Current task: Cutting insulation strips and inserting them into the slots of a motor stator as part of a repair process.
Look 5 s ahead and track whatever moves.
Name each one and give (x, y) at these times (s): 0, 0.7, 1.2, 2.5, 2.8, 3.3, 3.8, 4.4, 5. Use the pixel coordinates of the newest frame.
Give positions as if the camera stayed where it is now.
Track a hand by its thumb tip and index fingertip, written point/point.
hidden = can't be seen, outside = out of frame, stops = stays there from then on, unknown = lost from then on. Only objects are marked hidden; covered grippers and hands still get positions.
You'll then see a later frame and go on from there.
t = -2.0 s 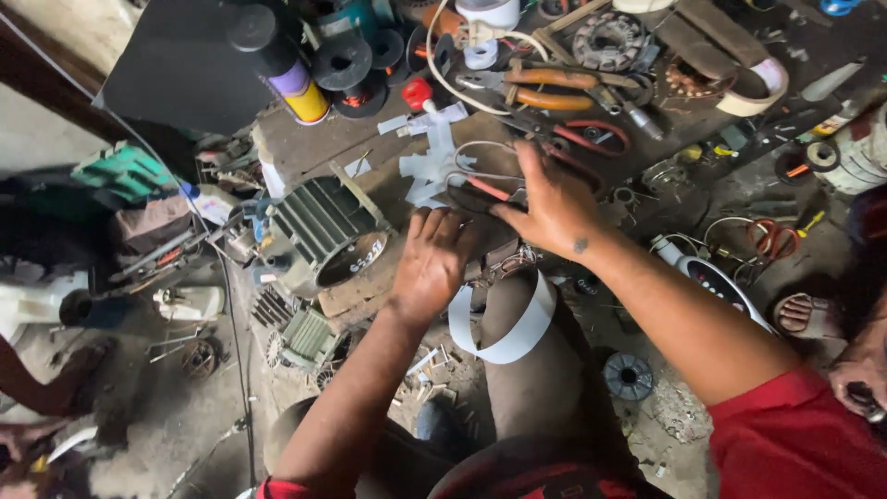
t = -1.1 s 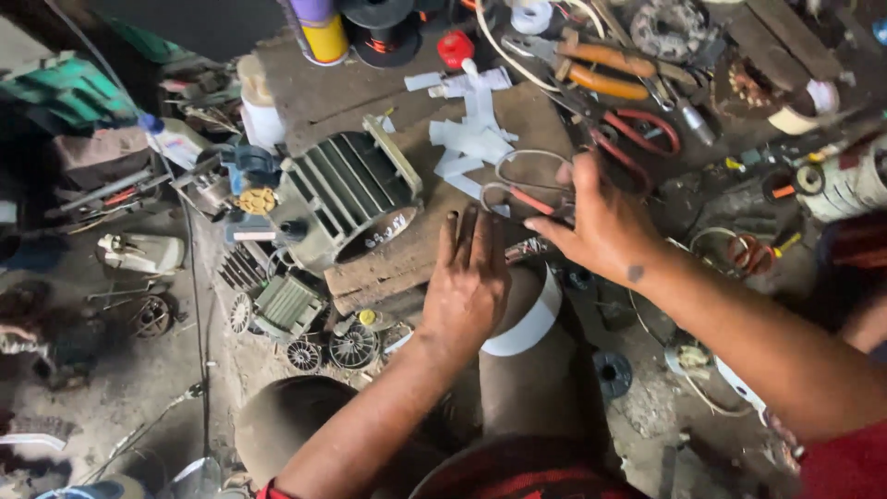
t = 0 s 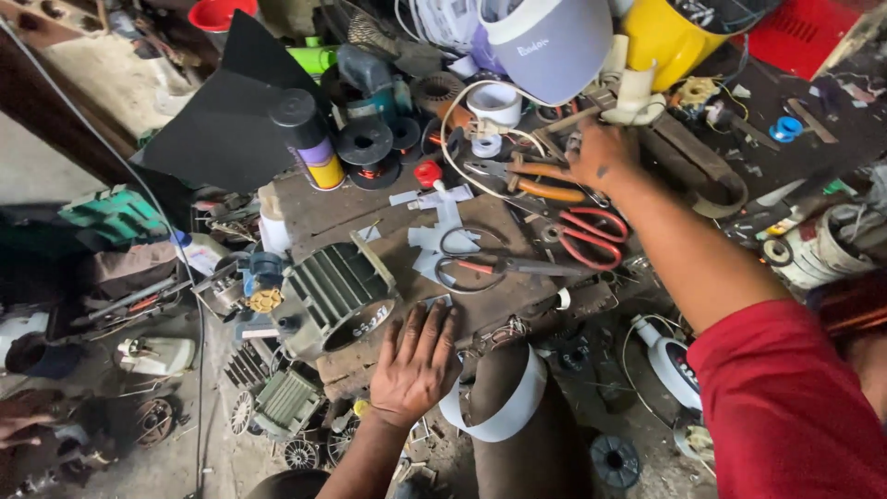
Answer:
round motor stator with copper coils: (588, 140) (516, 339) (473, 446) (456, 451) (436, 460) (435, 469) (441, 474) (453, 471) (456, 471)
small cut white insulation strip: (438, 301) (453, 319) stops
left hand: (456, 352)/(449, 307) (459, 387)/(452, 341) (411, 445)/(451, 443) (440, 452)/(443, 424) (377, 425)/(431, 396) (394, 427)/(431, 415) (398, 432)/(428, 437) (413, 485)/(436, 439) outside/(441, 454)
right hand: (574, 156)/(584, 132) (538, 285)/(514, 299) (481, 392)/(453, 392) (479, 433)/(454, 407) outside/(429, 464) outside/(436, 418) outside/(431, 429) outside/(445, 420) outside/(455, 421)

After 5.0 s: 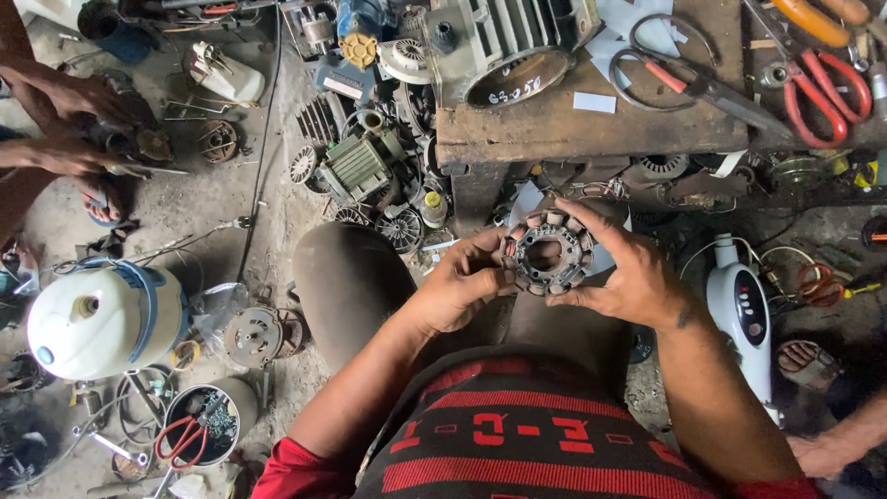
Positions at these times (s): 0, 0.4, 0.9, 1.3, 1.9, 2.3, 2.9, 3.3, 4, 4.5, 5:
round motor stator with copper coils: (546, 254) (547, 256) (551, 258) (561, 257) (574, 263) (600, 217) (527, 239) (515, 234) (519, 237) stops
left hand: (511, 276)/(529, 236) (522, 278)/(534, 248) (530, 281)/(547, 256) (539, 278)/(559, 249) (538, 285)/(560, 242) (550, 244)/(551, 204) (487, 219)/(494, 202) (485, 202)/(496, 192) (485, 191)/(502, 188) (486, 191)/(497, 199) (489, 195)/(499, 205)
right hand: (552, 306)/(562, 206) (556, 309)/(561, 211) (558, 302)/(564, 216) (562, 303)/(573, 212) (582, 314)/(600, 207) (560, 265)/(626, 167) (567, 255)/(575, 210) (560, 246)/(553, 219) (576, 239)/(559, 227) (574, 241)/(559, 230) (569, 246)/(557, 236)

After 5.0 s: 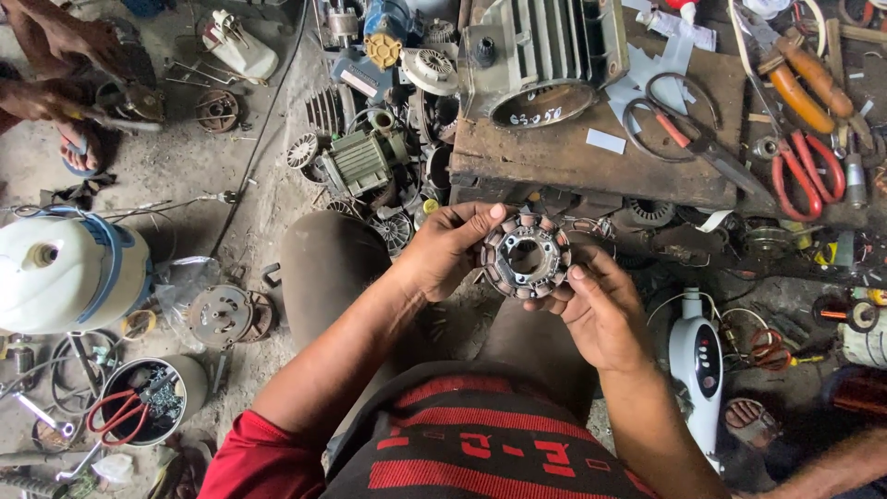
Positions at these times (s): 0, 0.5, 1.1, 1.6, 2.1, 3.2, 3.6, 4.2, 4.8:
left hand: (505, 204)/(510, 216) (502, 203)/(519, 210) (502, 217)/(519, 209) (505, 217)/(521, 206) (502, 224)/(519, 212) (493, 216)/(516, 212) (494, 216)/(516, 208) (496, 219)/(516, 207) (504, 228)/(521, 211)

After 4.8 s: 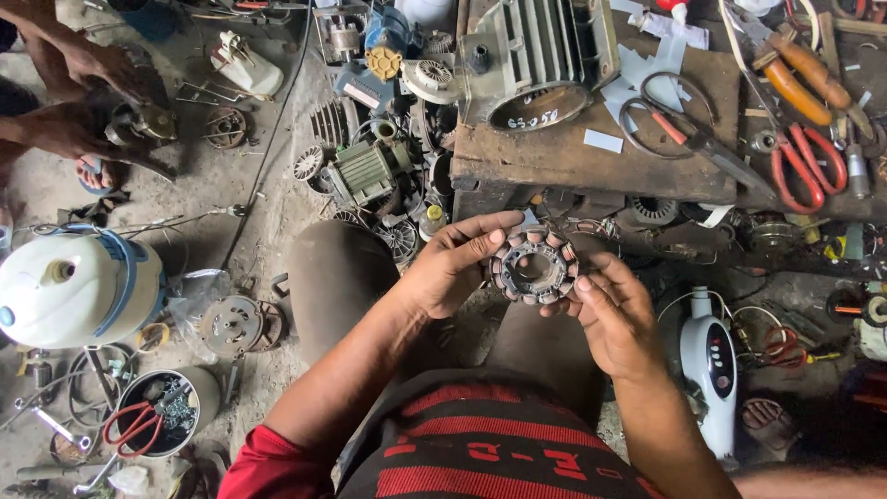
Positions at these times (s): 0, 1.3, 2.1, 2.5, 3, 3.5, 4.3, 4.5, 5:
left hand: (505, 235)/(521, 217) (505, 238)/(518, 223) (501, 236)/(516, 229) (502, 236)/(517, 227) (503, 236)/(518, 227) (504, 236)/(518, 227) (508, 249)/(522, 226) stops

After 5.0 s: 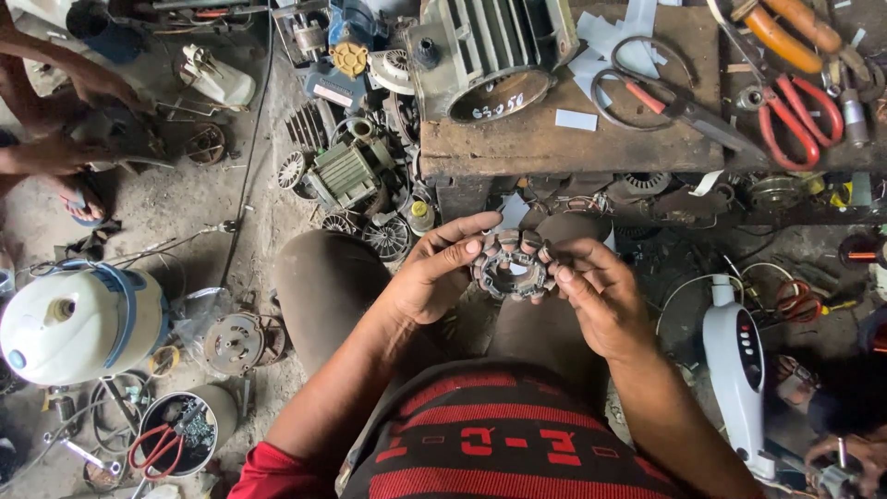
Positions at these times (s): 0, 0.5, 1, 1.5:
right hand: (559, 273)/(549, 250) (571, 272)/(559, 254) (570, 269)/(556, 249) (577, 260)/(562, 246)

